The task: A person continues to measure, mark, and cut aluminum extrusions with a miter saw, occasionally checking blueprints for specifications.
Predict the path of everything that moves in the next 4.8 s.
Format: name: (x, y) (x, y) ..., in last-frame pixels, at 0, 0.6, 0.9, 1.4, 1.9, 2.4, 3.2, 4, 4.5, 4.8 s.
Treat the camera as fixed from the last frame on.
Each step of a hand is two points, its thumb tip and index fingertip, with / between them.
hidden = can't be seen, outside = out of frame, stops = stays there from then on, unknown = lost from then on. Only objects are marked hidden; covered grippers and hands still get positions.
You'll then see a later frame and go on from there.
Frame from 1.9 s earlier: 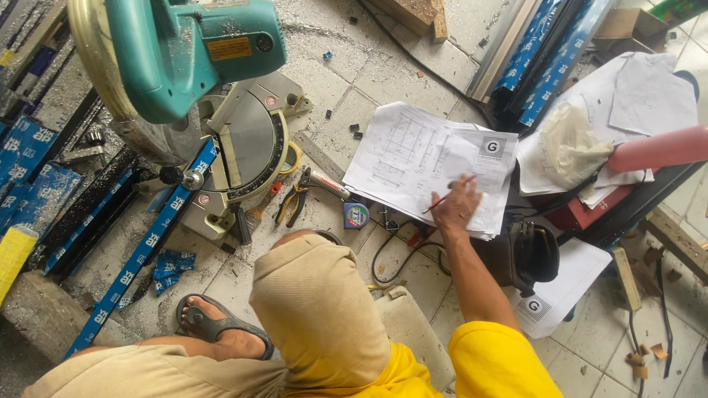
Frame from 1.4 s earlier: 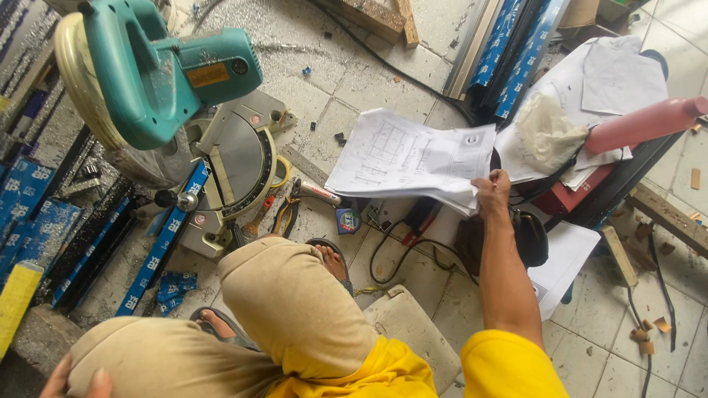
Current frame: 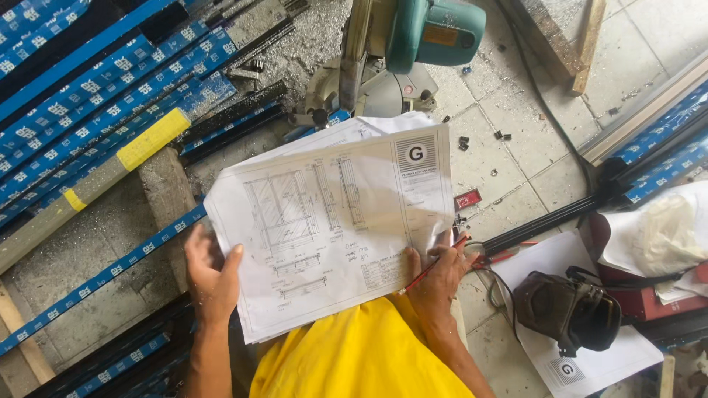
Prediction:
stack of blueprint sheets: (334, 227) (326, 184) (334, 193) (332, 183) (344, 188) (360, 189) (352, 205) (346, 208) (345, 215) (345, 219)
red pencil: (434, 263) (465, 211) (445, 198) (468, 210) (473, 217) (507, 208) (473, 252) (477, 234) (482, 250) (482, 227)
left hand: (242, 253)/(202, 229) (357, 252)/(354, 229) (386, 246)/(362, 202) (390, 246)/(356, 197) (383, 263)/(361, 189) (399, 263)/(389, 199) (305, 206)/(294, 180) (297, 216)/(289, 198) (245, 210)/(242, 196) (240, 212)/(233, 195)
right hand: (411, 255)/(432, 260) (423, 199)/(450, 195) (409, 189)/(432, 187) (437, 193)/(459, 197) (454, 194)/(469, 210) (464, 179)/(482, 199) (447, 241)/(469, 242) (445, 238)/(475, 220) (453, 240)/(488, 223) (450, 223)/(486, 198)

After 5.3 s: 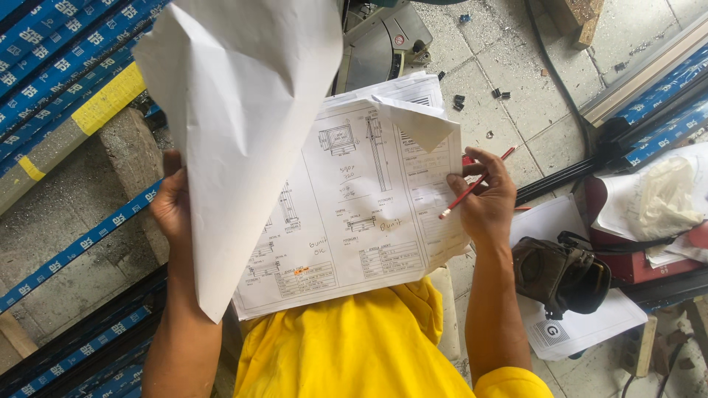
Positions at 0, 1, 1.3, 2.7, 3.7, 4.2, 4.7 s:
stack of blueprint sheets: (326, 193) (325, 211) (332, 216) (341, 213) (331, 225) (328, 217) (330, 217)
red pencil: (477, 184) (458, 146) (467, 159) (522, 143) (386, 205) (377, 204) (376, 204)
right hand: (450, 182)/(471, 154) (429, 150)/(455, 111) (441, 159)/(467, 127) (487, 152)/(519, 114) (335, 171)/(335, 172) (331, 171)/(329, 172) (327, 171)/(327, 174)

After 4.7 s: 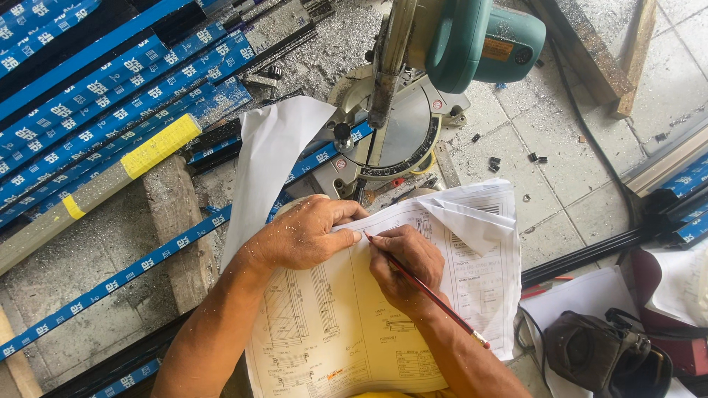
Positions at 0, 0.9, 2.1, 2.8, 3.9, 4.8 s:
stack of blueprint sheets: (376, 301) (376, 298) (379, 295) (377, 294) (379, 289) (382, 287)
red pencil: (426, 290) (431, 292) (431, 292) (440, 293) (437, 288) (447, 289)
left hand: (359, 235)/(369, 238) (361, 233)/(369, 238) (361, 232)/(368, 237) (361, 230)/(370, 235) (368, 238)/(382, 226) (369, 238)/(383, 226)
right hand: (374, 248)/(374, 252) (385, 249)/(382, 252) (387, 248)/(384, 250) (396, 248)/(394, 250) (390, 244)/(383, 243) (398, 243)/(392, 244)

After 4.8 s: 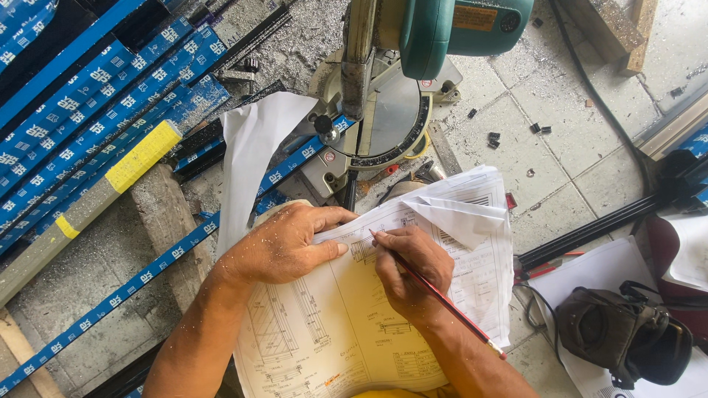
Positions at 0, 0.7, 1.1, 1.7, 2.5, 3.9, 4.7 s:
stack of blueprint sheets: (367, 296) (369, 296) (368, 296) (369, 296) (369, 295) (360, 299) (364, 327)
red pencil: (437, 294) (430, 292) (431, 292) (433, 291) (432, 289) (520, 312) (517, 313)
left hand: (350, 246)/(366, 229) (349, 245)/(366, 230) (350, 244)/(368, 231) (350, 243)/(368, 232) (347, 244)/(367, 232) (216, 254)/(237, 251) (54, 322)/(23, 251)
right hand: (382, 247)/(376, 249) (381, 244)/(374, 247) (385, 243)/(377, 246) (390, 240)/(382, 241) (386, 239)/(378, 238) (491, 281)/(526, 255) (493, 287)/(522, 257)

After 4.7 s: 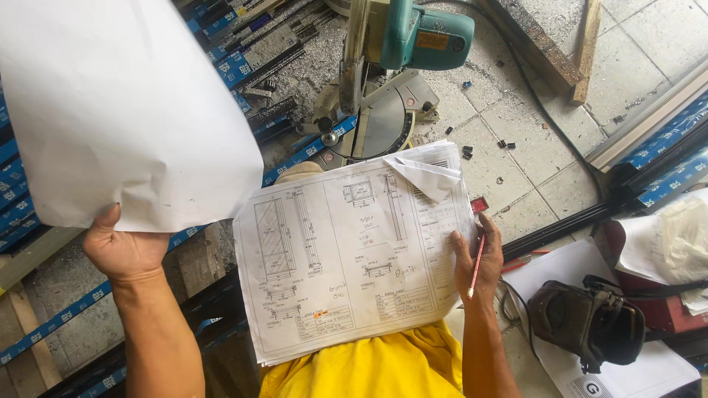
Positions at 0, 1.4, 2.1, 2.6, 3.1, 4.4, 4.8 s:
stack of blueprint sheets: (348, 254) (346, 228) (347, 222) (349, 221) (344, 220) (343, 222) (344, 213)
red pencil: (477, 263) (476, 243) stops
left hand: (120, 213)/(103, 166) (143, 210)/(128, 162) (169, 213)/(152, 163) (190, 218)/(171, 154) (199, 235)/(208, 217) (265, 282)/(278, 249) (263, 264)/(278, 243)
right hand: (456, 240)/(480, 219) (455, 214)/(472, 197) (455, 208)/(469, 192) stops

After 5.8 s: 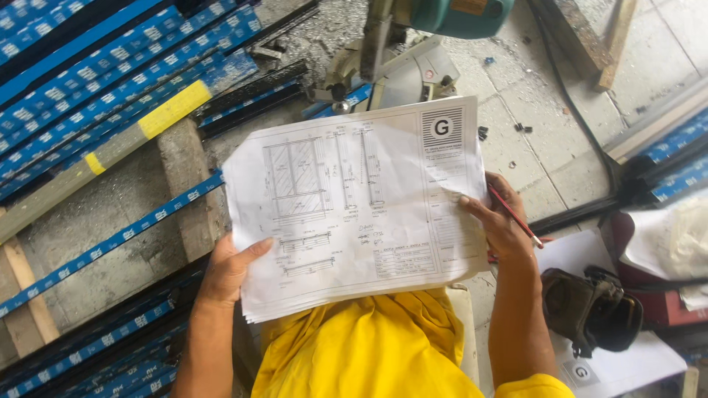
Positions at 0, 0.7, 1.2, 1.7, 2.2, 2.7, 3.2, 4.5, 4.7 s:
stack of blueprint sheets: (356, 208) (537, 190) (605, 188) (611, 207) (626, 232) (591, 223) (591, 209) stops
red pencil: (514, 216) (694, 336) (685, 302) (683, 327) outside (636, 276) (632, 266) (473, 153) (470, 155)
left hand: (275, 241)/(270, 228) (455, 169)/(448, 128) (402, 140)/(401, 115) (272, 151)/(274, 140) (274, 149)/(272, 139) (268, 151)/(269, 141) (257, 151)/(256, 141) (270, 216)/(275, 210) (285, 180)/(274, 170)
right hand: (458, 206)/(473, 179) (627, 286)/(626, 265) (643, 257)/(645, 246) (648, 279)/(652, 270) (669, 293)/(677, 289) (640, 281)/(648, 282) (647, 282)/(681, 273) (469, 178)/(474, 179) (468, 173)/(479, 170)

